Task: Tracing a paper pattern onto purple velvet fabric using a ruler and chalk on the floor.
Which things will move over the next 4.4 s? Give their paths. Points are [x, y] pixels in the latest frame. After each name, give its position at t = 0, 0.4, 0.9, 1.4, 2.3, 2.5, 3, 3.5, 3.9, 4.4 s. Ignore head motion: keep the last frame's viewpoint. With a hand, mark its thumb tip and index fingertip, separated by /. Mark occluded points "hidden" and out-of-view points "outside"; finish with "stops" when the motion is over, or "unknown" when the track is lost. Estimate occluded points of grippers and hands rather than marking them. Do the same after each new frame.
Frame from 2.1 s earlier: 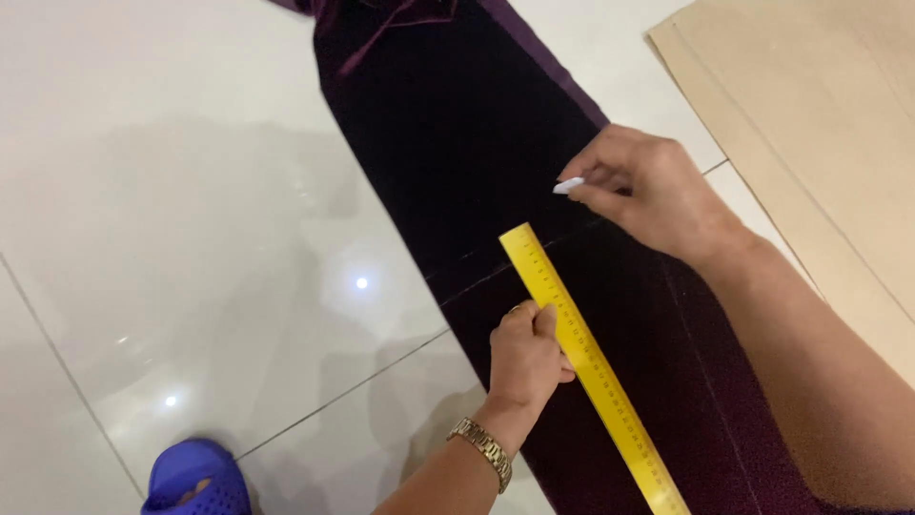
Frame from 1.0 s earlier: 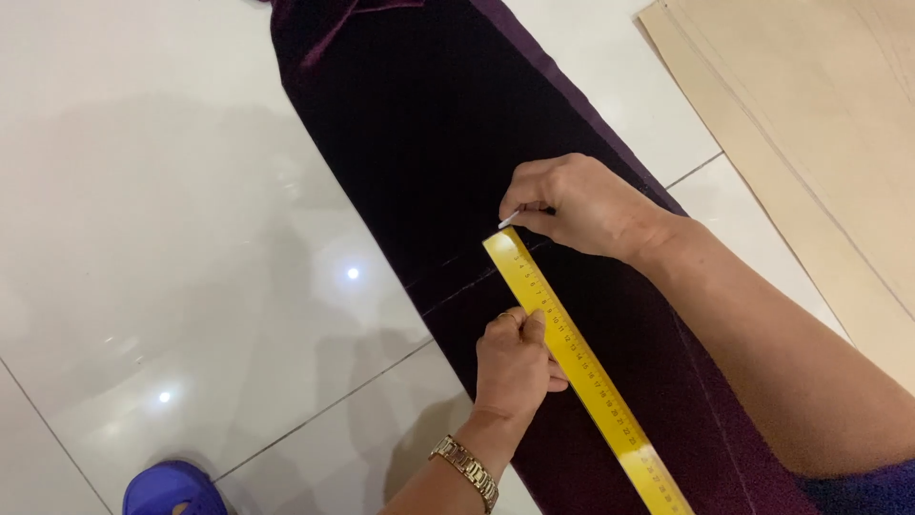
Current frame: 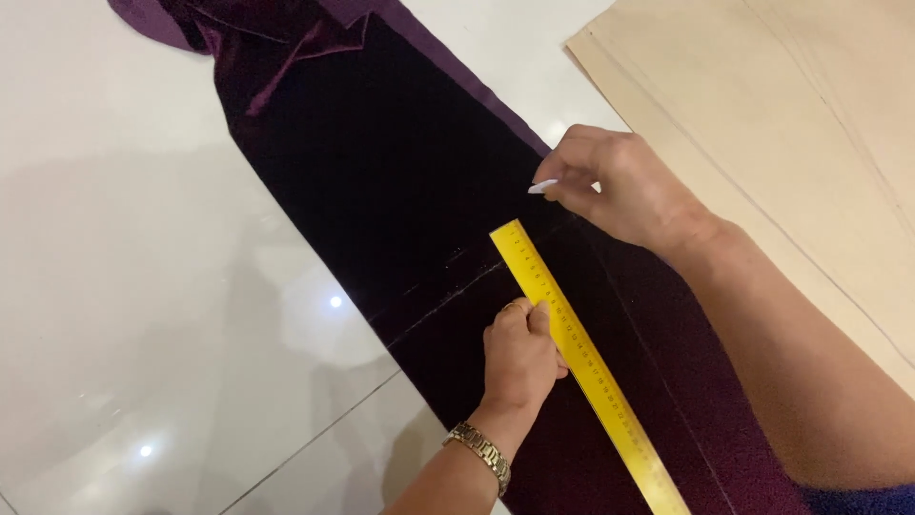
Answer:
yellow ruler: [598, 386] [598, 388] [598, 396] [607, 398] [615, 289] [597, 260] [594, 409] [655, 449] [676, 475] [674, 500]
white tailor's chalk: [542, 186] [532, 198] [510, 220] [515, 224] [760, 350] [731, 476] outside outside outside outside
left hand: [538, 306]/[537, 307] [537, 307]/[538, 310] [543, 307]/[549, 322] [547, 307]/[555, 328] [533, 164]/[542, 163] [495, 128]/[500, 139] [508, 181]/[507, 155] [555, 236]/[540, 213] [567, 269]/[563, 257] [576, 281]/[566, 273]
right hand: [556, 193]/[543, 182] [549, 207]/[535, 196] [526, 219]/[510, 217] [530, 219]/[520, 228] [761, 362]/[755, 364] [739, 489]/[731, 487] outside outside outside outside

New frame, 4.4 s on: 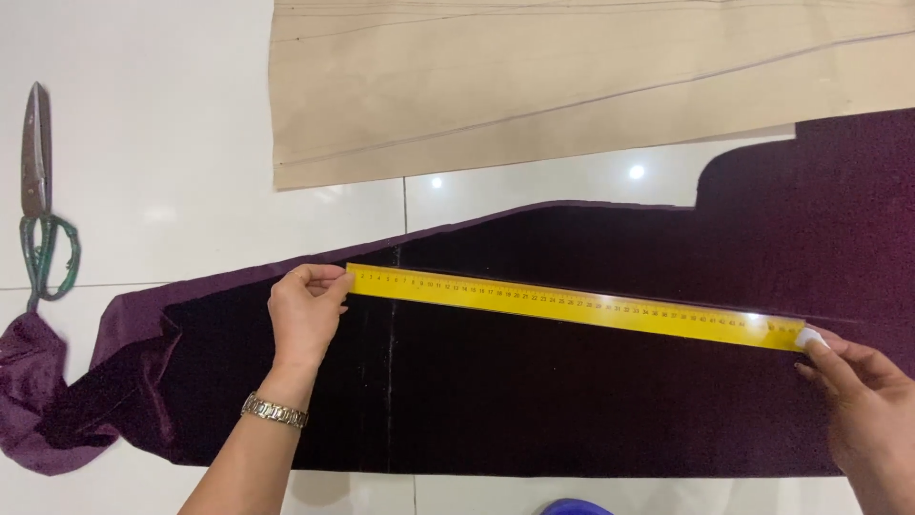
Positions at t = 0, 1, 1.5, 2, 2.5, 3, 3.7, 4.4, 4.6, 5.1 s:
yellow ruler: [572, 306] [566, 298] [564, 298] [571, 303] [571, 299] [573, 301] [563, 302] [522, 295] [519, 290] [477, 295]
white tailor's chalk: [808, 338] [822, 331] [825, 340] [804, 344] [795, 340] [802, 342] [787, 340] [638, 279] [425, 247] [328, 239]
left hand: [347, 278]/[342, 280] [360, 274]/[356, 273] [364, 271]/[359, 272] [360, 274]/[356, 273] [359, 268]/[355, 269] [360, 268]/[355, 270] [353, 269]/[349, 270] [384, 289]/[378, 274] [432, 321]/[415, 280] [430, 361]/[434, 289]
right hand: [827, 351]/[825, 348] [838, 346]/[835, 340] [840, 351]/[833, 347] [820, 357]/[820, 355] [812, 353]/[812, 352] [819, 356]/[823, 353] [804, 353]/[806, 355] [649, 291]/[655, 284] [434, 254]/[435, 246] [338, 239]/[332, 236]

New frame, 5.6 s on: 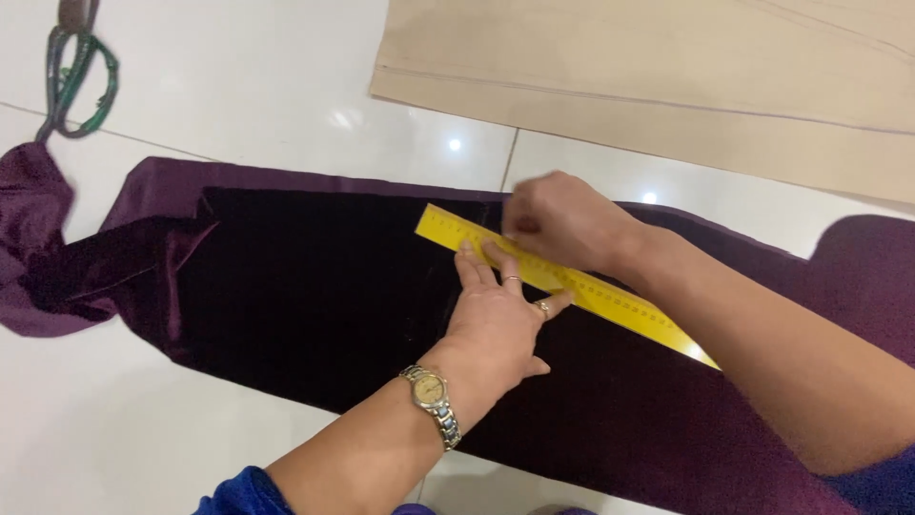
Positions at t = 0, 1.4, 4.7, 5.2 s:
yellow ruler: [636, 316] [586, 297] [674, 403] [670, 398]
left hand: [544, 369]/[566, 290] [589, 358]/[622, 285] [519, 378]/[518, 326] [519, 373]/[519, 322]
right hand: [520, 239]/[520, 240] [811, 339]/[797, 336] unknown

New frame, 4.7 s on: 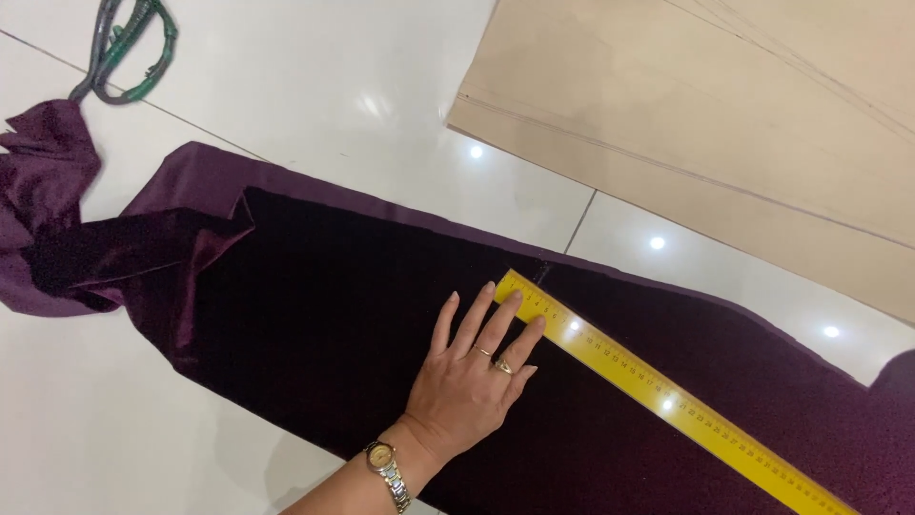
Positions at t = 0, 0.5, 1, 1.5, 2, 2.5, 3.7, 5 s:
yellow ruler: [693, 419] [691, 413] [684, 400] [650, 381] [641, 385] [689, 399] [569, 447] [419, 391]
white tailor's chalk: hidden hidden [848, 396] hidden hidden hidden outside [537, 261]
left hand: [532, 369]/[540, 316] [533, 363]/[541, 312] [550, 360]/[534, 298] [562, 368]/[533, 287] [560, 367]/[534, 311] [568, 353]/[534, 289] [411, 300]/[335, 246] [425, 385]/[422, 333]

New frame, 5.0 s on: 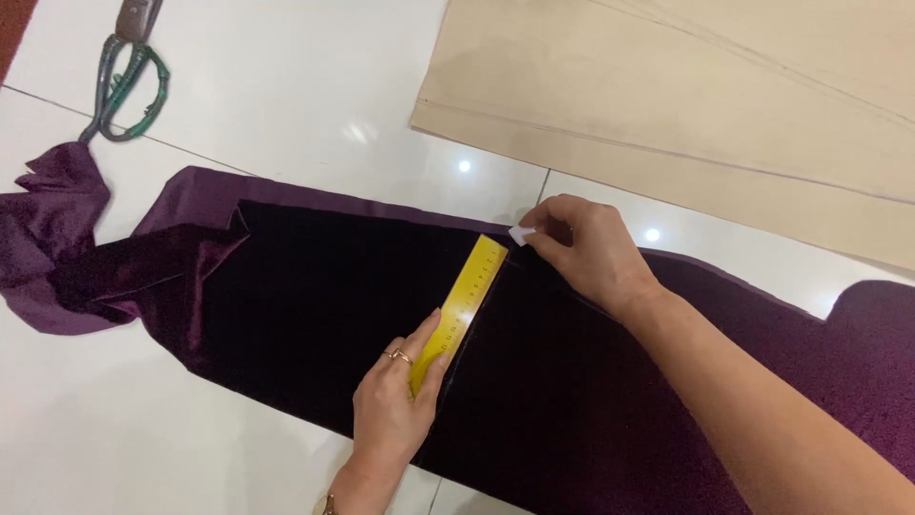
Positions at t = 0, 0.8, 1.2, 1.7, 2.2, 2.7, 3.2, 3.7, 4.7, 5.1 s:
yellow ruler: [432, 365] [433, 359] [436, 358] [433, 359] [340, 311] [621, 366] [642, 442] [644, 442] [646, 433] [621, 402]
white tailor's chalk: [520, 235] [519, 240] [516, 242] [697, 302] [881, 363] [864, 339] [806, 287] [777, 288] [724, 290] [785, 321]
left hand: [436, 359]/[430, 313] [435, 361]/[428, 316] [436, 361]/[431, 318] [437, 361]/[429, 319] [299, 16]/outside [655, 285]/[648, 280] [643, 389]/[645, 403] [648, 394]/[646, 411] [639, 394]/[638, 411] [609, 368]/[612, 375]
right hand: [535, 242]/[530, 236] [532, 246]/[528, 243] [530, 248]/[524, 242] [574, 278]/[568, 278] outside/[894, 361] [880, 354]/[870, 345] [819, 299]/[813, 288] [790, 296]/[786, 296] [743, 297]/[732, 293] [806, 329]/[784, 321]

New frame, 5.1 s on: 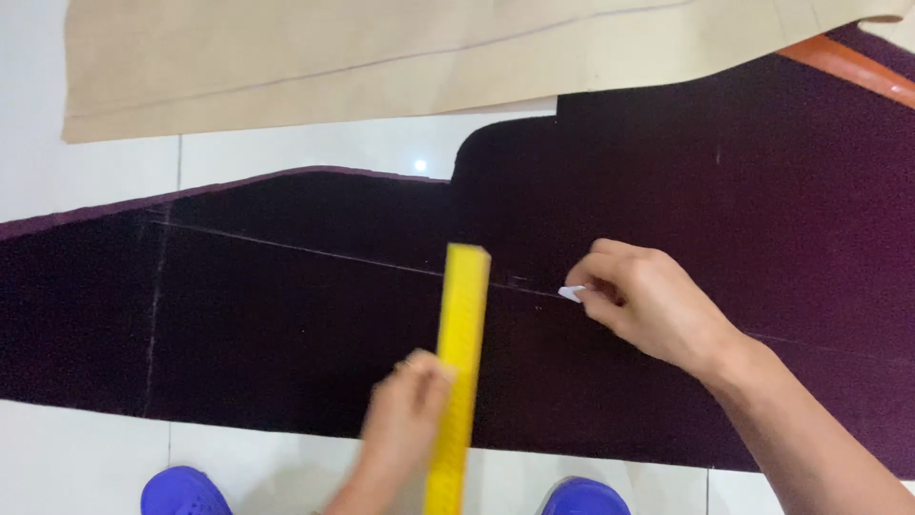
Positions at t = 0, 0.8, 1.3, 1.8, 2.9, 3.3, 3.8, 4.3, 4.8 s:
yellow ruler: [452, 408] [459, 358] [487, 305] [536, 318] [556, 343] [509, 319] [503, 309] stops
white tailor's chalk: [572, 293] [656, 434] [689, 335] [763, 350] [761, 394] [756, 349] [768, 344] [775, 342] [777, 340]
left hand: [435, 377]/[442, 383] [255, 323]/[282, 311] [245, 264]/[242, 251] [267, 276]/[271, 267] [300, 279]/[298, 285] [259, 290]/[257, 289] [268, 277]/[262, 285] stops
right hand: [589, 297]/[573, 293] [671, 427]/[660, 452] [712, 352]/[703, 344] [778, 373]/[783, 366] [775, 411]/[762, 402] [768, 368]/[769, 359] [785, 356]/[778, 353] [792, 351]/[785, 349] [796, 349]/[788, 348]

